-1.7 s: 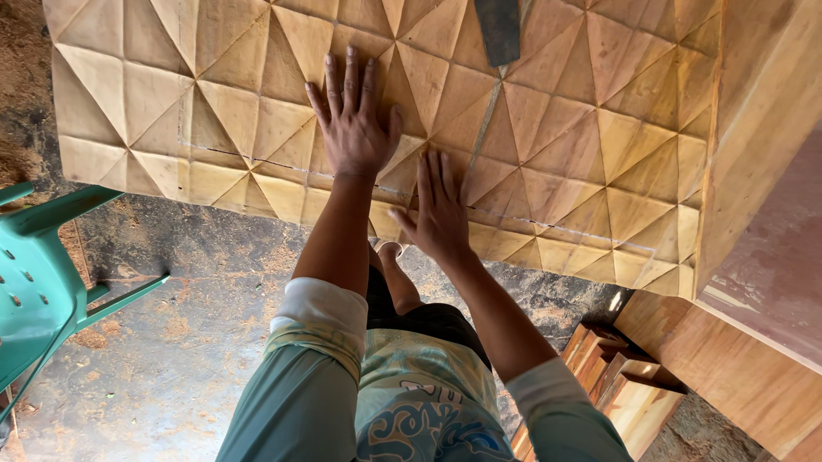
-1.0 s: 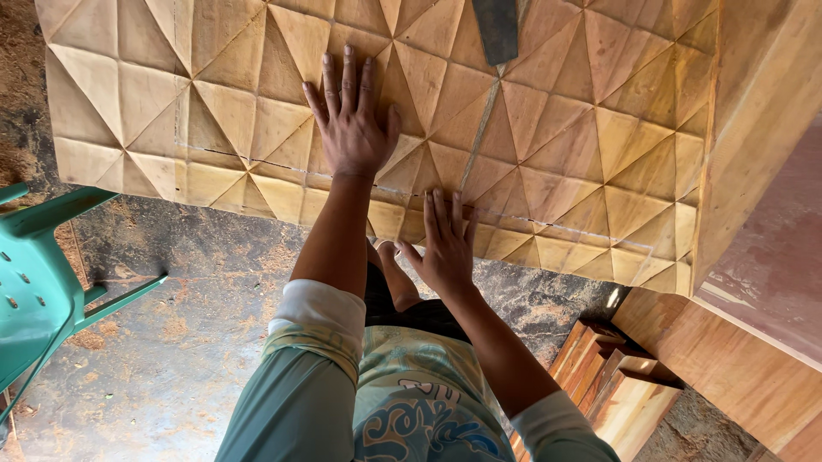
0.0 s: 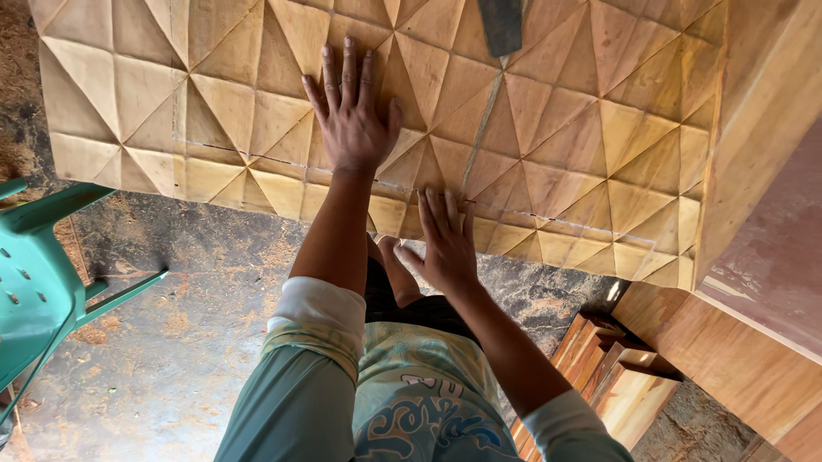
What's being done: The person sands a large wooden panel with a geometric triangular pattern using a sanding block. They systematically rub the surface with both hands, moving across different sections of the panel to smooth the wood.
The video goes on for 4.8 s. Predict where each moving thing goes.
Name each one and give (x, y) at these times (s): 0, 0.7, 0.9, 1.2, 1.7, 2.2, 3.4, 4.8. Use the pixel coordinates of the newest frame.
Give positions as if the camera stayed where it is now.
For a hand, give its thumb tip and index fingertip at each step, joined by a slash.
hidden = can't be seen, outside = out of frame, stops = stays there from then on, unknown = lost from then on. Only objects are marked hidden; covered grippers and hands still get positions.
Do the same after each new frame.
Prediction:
small folded piece of sandpaper: (428, 191) hidden hidden hidden (428, 156) (428, 154) hidden hidden
left hand: (394, 99)/(369, 48) (393, 95)/(368, 45) (393, 95)/(368, 45) (397, 96)/(371, 45) (394, 97)/(371, 48) (395, 98)/(371, 47) (400, 119)/(373, 68) (396, 126)/(368, 81)
right hand: (393, 243)/(423, 192) (389, 228)/(430, 178) (392, 234)/(431, 184) (393, 229)/(433, 180) (393, 221)/(432, 170) (395, 218)/(432, 166) (399, 229)/(434, 175) (399, 249)/(436, 197)

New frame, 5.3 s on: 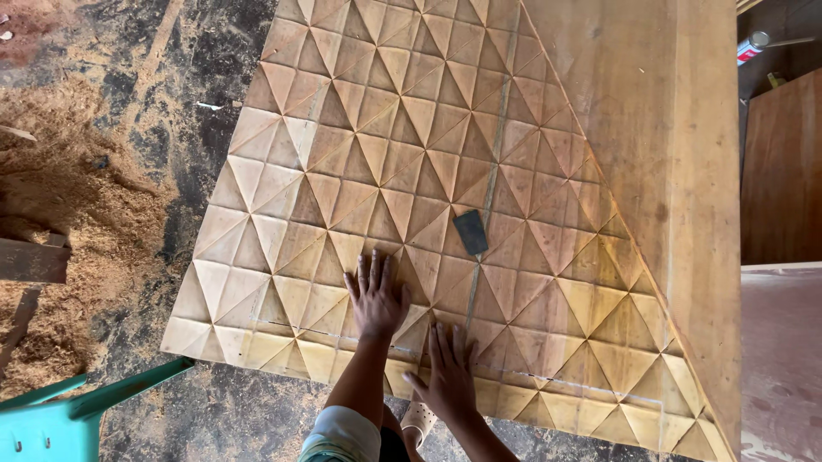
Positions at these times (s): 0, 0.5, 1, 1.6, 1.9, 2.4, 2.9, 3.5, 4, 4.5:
small folded piece of sandpaper: hidden hidden hidden hidden hidden hidden hidden hidden (439, 295) (432, 313)
left hand: (407, 284)/(388, 255) (408, 283)/(390, 254) (408, 283)/(390, 253) (408, 282)/(390, 253) (408, 281)/(389, 252) (407, 281)/(389, 251) (406, 280)/(387, 250) (410, 272)/(393, 241) (408, 259)/(390, 229) (407, 256)/(390, 225)
right hand: (407, 377)/(439, 331) (405, 365)/(438, 321) (409, 375)/(440, 330) (409, 384)/(442, 338) (414, 386)/(445, 340) (417, 391)/(446, 344) (418, 389)/(443, 340) (410, 351)/(439, 307) (407, 345)/(439, 303) (395, 348)/(434, 306)

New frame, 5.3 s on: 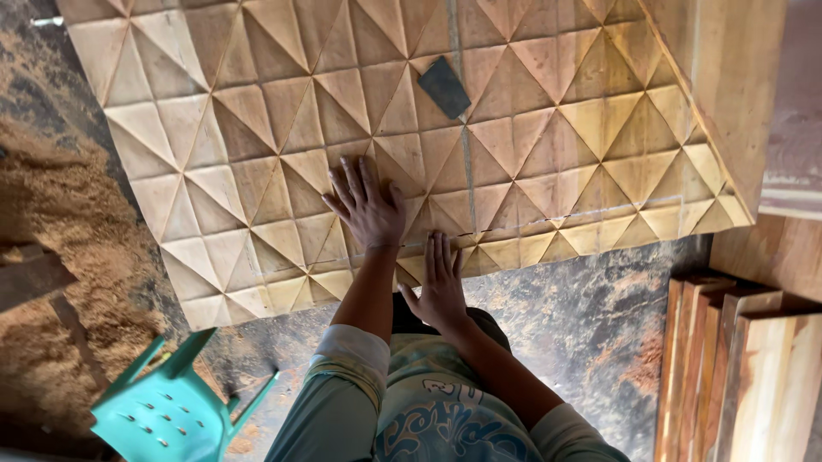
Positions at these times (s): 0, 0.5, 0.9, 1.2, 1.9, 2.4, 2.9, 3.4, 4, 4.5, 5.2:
right hand: (398, 276)/(430, 230) (401, 262)/(436, 220) (397, 264)/(436, 223) (397, 264)/(436, 224) (400, 267)/(436, 228) (404, 262)/(438, 225) (406, 256)/(438, 219) (414, 255)/(437, 214) (430, 256)/(440, 223) (445, 236)/(441, 216) (446, 236)/(442, 217)

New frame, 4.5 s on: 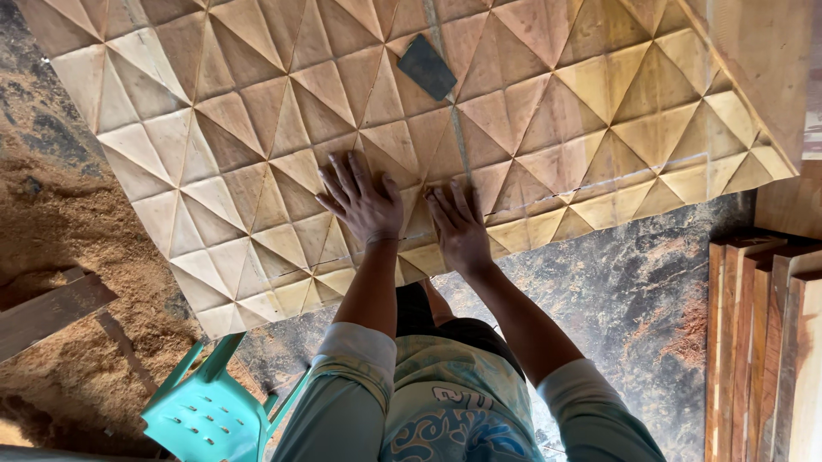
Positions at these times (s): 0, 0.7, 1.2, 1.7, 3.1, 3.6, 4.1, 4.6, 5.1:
small folded piece of sandpaper: (430, 194) (429, 194) (428, 194) (429, 196) (444, 212) (445, 217) (431, 200) (443, 205) (455, 235)
right hand: (444, 226)/(437, 206) (445, 225)/(439, 207) (438, 227)/(434, 208) (446, 213)/(433, 194) (443, 220)/(444, 205) (438, 218)/(435, 204) (434, 215)/(432, 201) (441, 225)/(439, 209) (455, 236)/(449, 223)

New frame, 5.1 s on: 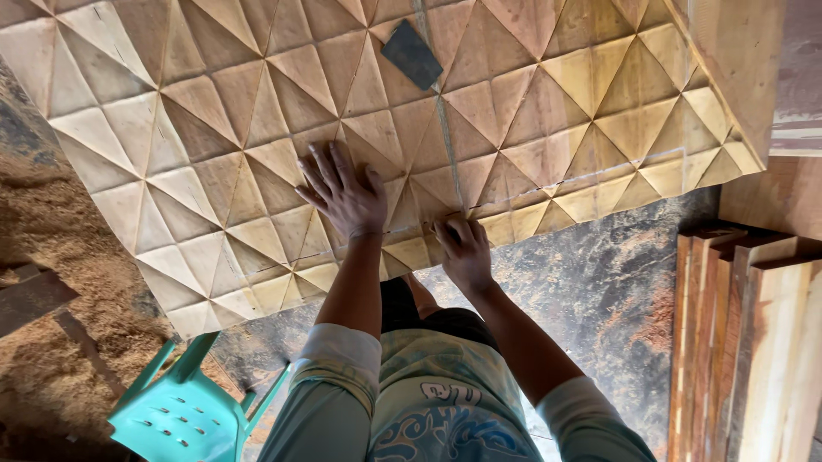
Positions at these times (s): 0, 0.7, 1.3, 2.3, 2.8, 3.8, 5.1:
small folded piece of sandpaper: (443, 227) (490, 197) hidden (423, 126) (396, 126) (423, 116) (432, 124)
left hand: (370, 165)/(333, 140) (377, 151)/(334, 126) (350, 134)/(308, 122) (333, 112)/(294, 100) stops
right hand: (443, 228)/(437, 216) (490, 198)/(492, 196) (415, 149)/(440, 143) (407, 129)/(427, 123) (399, 133)/(418, 125) (412, 126)/(431, 121) (412, 127)/(434, 123)

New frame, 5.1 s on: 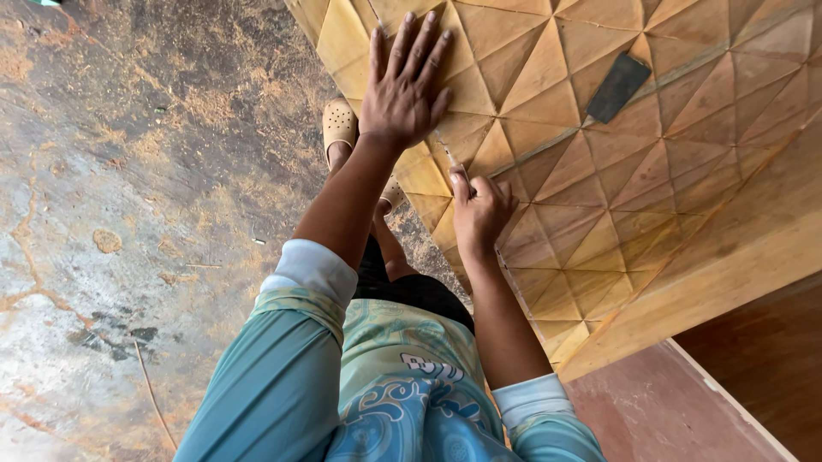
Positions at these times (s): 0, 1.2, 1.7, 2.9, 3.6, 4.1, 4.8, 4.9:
small folded piece of sandpaper: (465, 184) (464, 162) (451, 184) (463, 151) (459, 156) (460, 151) (472, 136) (451, 165)
left hand: (451, 85)/(447, 21) (450, 90)/(441, 27) (438, 96)/(429, 34) (426, 96)/(409, 37) stops
right hand: (453, 164)/(466, 185) (453, 164)/(464, 186) (448, 167)/(449, 189) (456, 149)/(449, 164) (456, 149)/(450, 164) (452, 148)/(444, 168) (460, 140)/(453, 159) (451, 155)/(447, 177)

